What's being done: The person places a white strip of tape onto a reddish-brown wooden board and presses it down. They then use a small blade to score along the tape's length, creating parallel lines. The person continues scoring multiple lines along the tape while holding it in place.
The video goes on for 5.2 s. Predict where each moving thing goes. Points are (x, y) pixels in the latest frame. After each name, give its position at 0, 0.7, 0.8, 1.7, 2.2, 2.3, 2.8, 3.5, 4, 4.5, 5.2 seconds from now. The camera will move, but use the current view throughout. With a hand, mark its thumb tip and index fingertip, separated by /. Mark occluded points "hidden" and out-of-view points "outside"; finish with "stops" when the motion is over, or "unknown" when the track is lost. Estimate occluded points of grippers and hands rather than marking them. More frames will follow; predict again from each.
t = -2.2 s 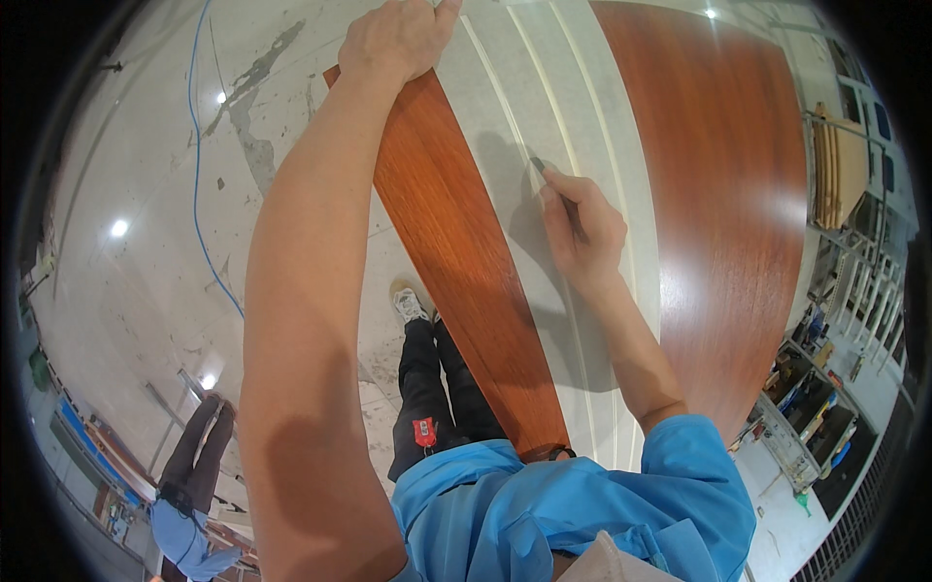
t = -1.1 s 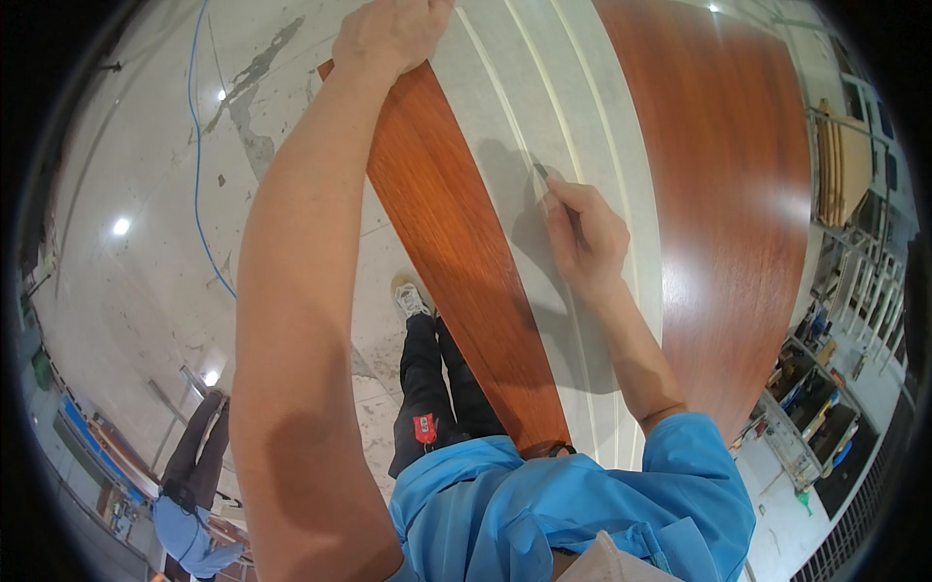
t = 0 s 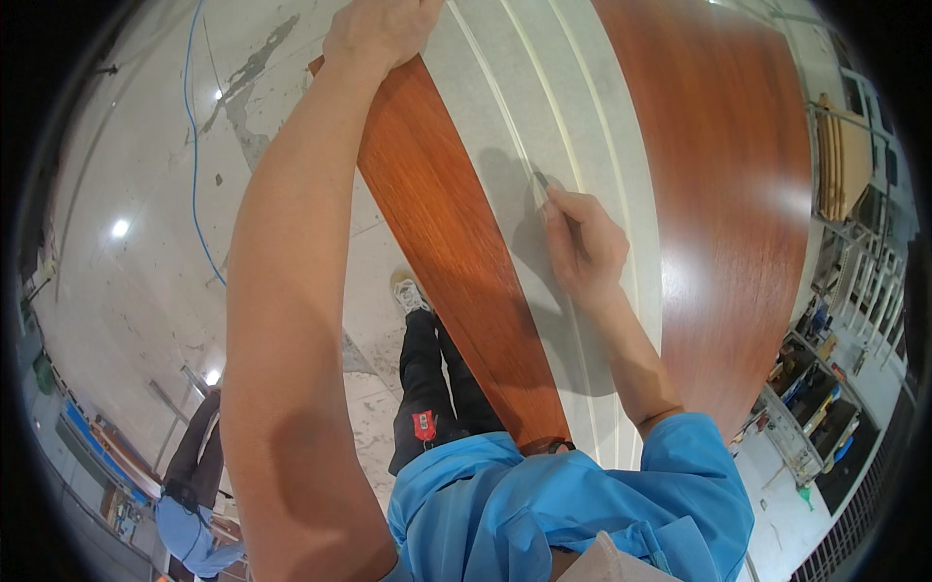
small metal utility knife: (564, 211) (568, 221) (568, 222) (569, 235) (569, 227) (570, 225) (572, 222) (574, 222) (574, 229) (575, 233) (576, 239)
left hand: outside/(398, 21) outside/(400, 22) outside/(399, 22) outside/(404, 28) outside/(408, 26) outside/(408, 26) outside/(407, 28) outside/(408, 28) stops
right hand: (551, 206)/(551, 194) (557, 214)/(559, 204) (558, 215)/(557, 205) (563, 231)/(563, 218) (562, 223)/(563, 211) (559, 220)/(561, 206) (560, 219)/(561, 204) (562, 218)/(563, 204) (564, 223)/(565, 209) (565, 229)/(566, 218) (567, 234)/(569, 224)

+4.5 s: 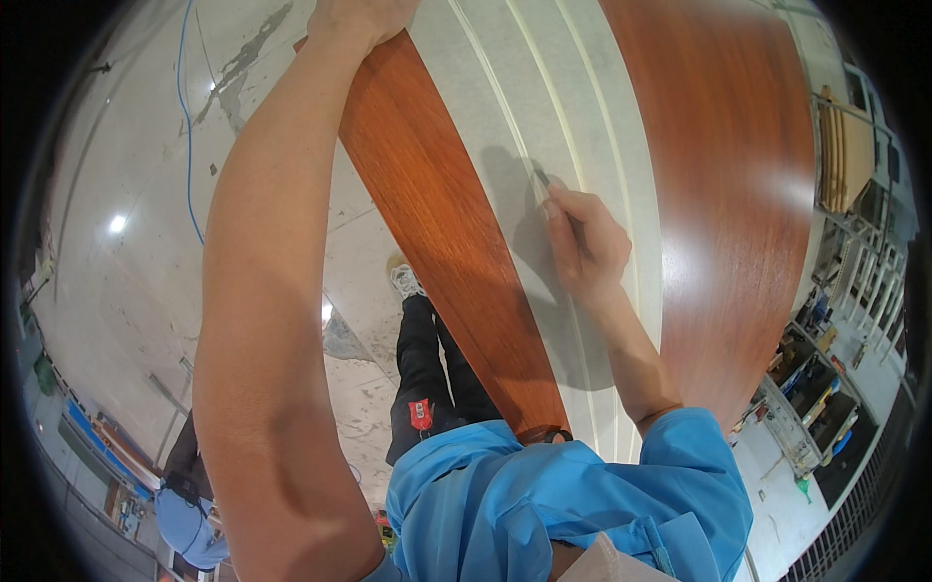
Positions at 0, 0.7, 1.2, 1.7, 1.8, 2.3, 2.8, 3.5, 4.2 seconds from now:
small metal utility knife: (564, 210) (565, 216) (566, 218) (566, 221) (566, 222) (568, 227) (566, 232) (566, 238) (567, 247)
right hand: (551, 205)/(552, 192) (555, 211)/(556, 199) (554, 213)/(557, 201) (557, 214)/(558, 203) (557, 216)/(557, 204) (558, 223)/(558, 210) (556, 226)/(557, 215) (558, 234)/(557, 221) (559, 241)/(560, 230)

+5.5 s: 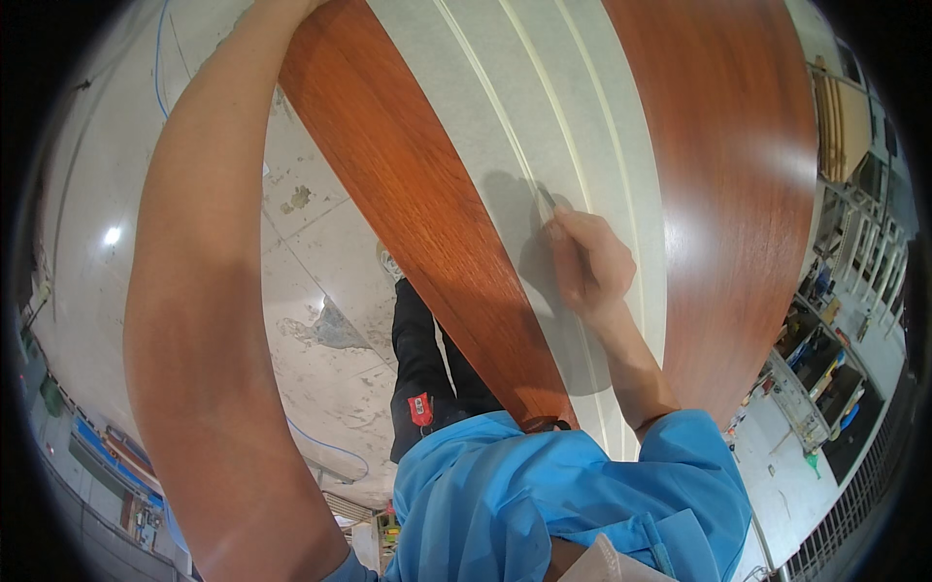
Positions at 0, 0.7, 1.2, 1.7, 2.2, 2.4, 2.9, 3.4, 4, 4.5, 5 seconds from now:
small metal utility knife: (568, 231) (569, 242) (569, 246) (570, 250) (571, 258) (572, 261) (574, 267) (577, 274) (578, 282) (579, 290) (579, 295)
right hand: (561, 227)/(557, 212) (559, 236)/(560, 223) (560, 240)/(560, 228) (561, 245)/(561, 234) (564, 255)/(565, 243) (565, 257)/(566, 247) (566, 262)/(569, 254) (568, 268)/(572, 260) (572, 277)/(574, 268) (572, 286)/(575, 276) (572, 288)/(574, 280)

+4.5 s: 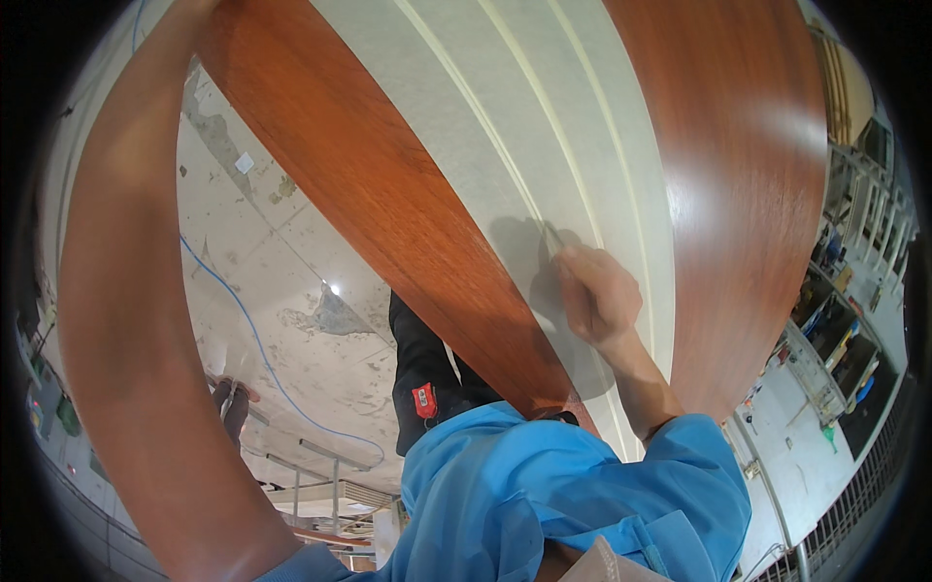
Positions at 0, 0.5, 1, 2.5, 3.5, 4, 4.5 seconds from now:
small metal utility knife: (574, 266) (574, 272) (579, 268) (591, 281) (593, 290) (595, 294) (595, 299)
right hand: (566, 262)/(567, 250) (567, 264)/(567, 255) (570, 259)/(568, 250) (576, 273)/(575, 264) (578, 282)/(579, 273) (580, 286)/(580, 278) (581, 291)/(581, 283)

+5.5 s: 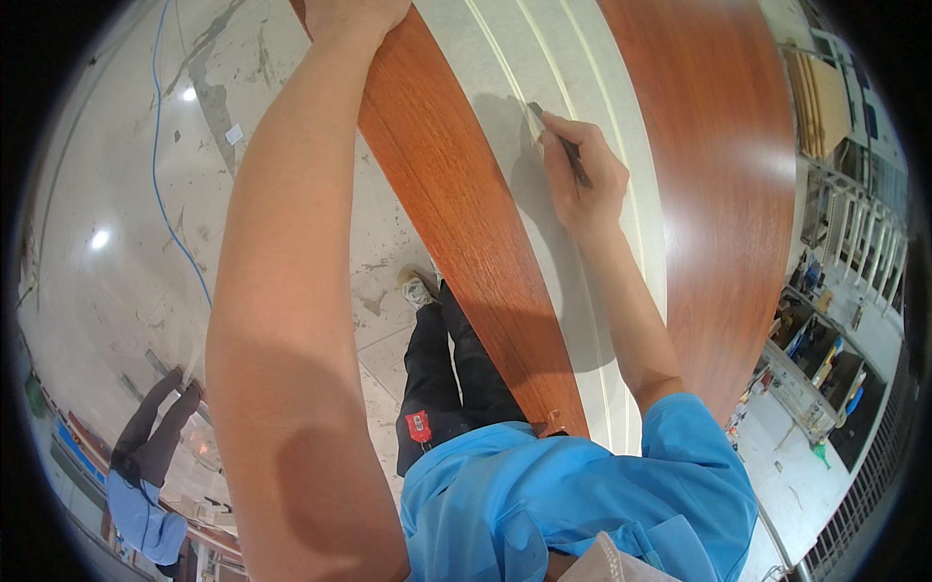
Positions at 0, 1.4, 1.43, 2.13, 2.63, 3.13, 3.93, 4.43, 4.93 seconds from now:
small metal utility knife: (564, 143) (568, 159) (567, 159) (570, 165) (583, 159) (577, 158) (569, 162) stops
right hand: (547, 136)/(546, 122) (552, 152)/(552, 137) (552, 152)/(552, 138) (554, 159)/(558, 143) (570, 155)/(570, 133) (566, 153)/(562, 129) (556, 157)/(554, 135) (555, 157)/(551, 136) (562, 159)/(554, 137)

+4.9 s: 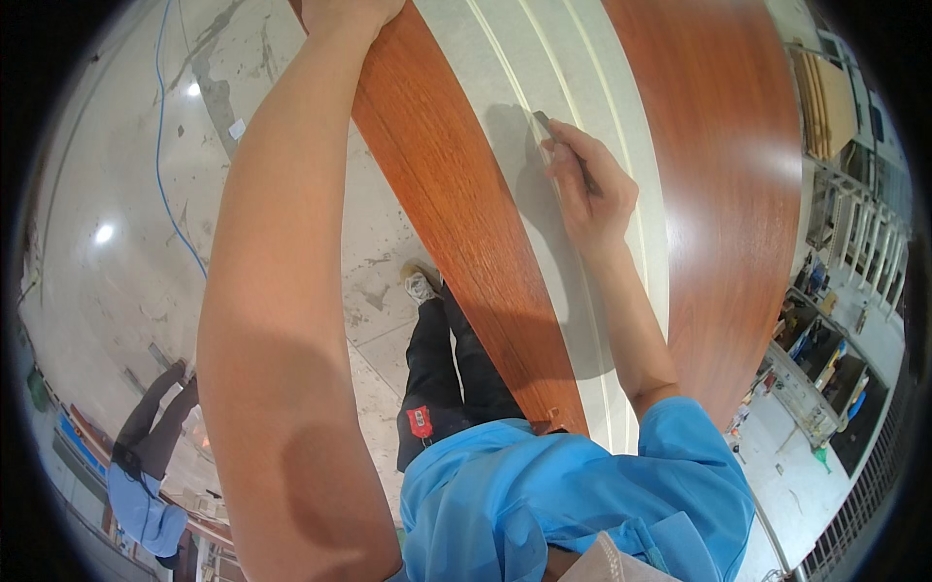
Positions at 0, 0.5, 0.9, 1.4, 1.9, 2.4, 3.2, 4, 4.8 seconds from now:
small metal utility knife: (569, 153) (570, 156) (569, 160) (571, 167) (571, 175) (572, 180) (574, 193) (576, 207) (579, 219)
right hand: (561, 148)/(553, 125) (556, 149)/(552, 130) (557, 154)/(552, 135) (557, 161)/(552, 142) (564, 168)/(557, 147) (565, 174)/(558, 151) (562, 189)/(561, 168) (573, 201)/(565, 179) (575, 213)/(567, 192)

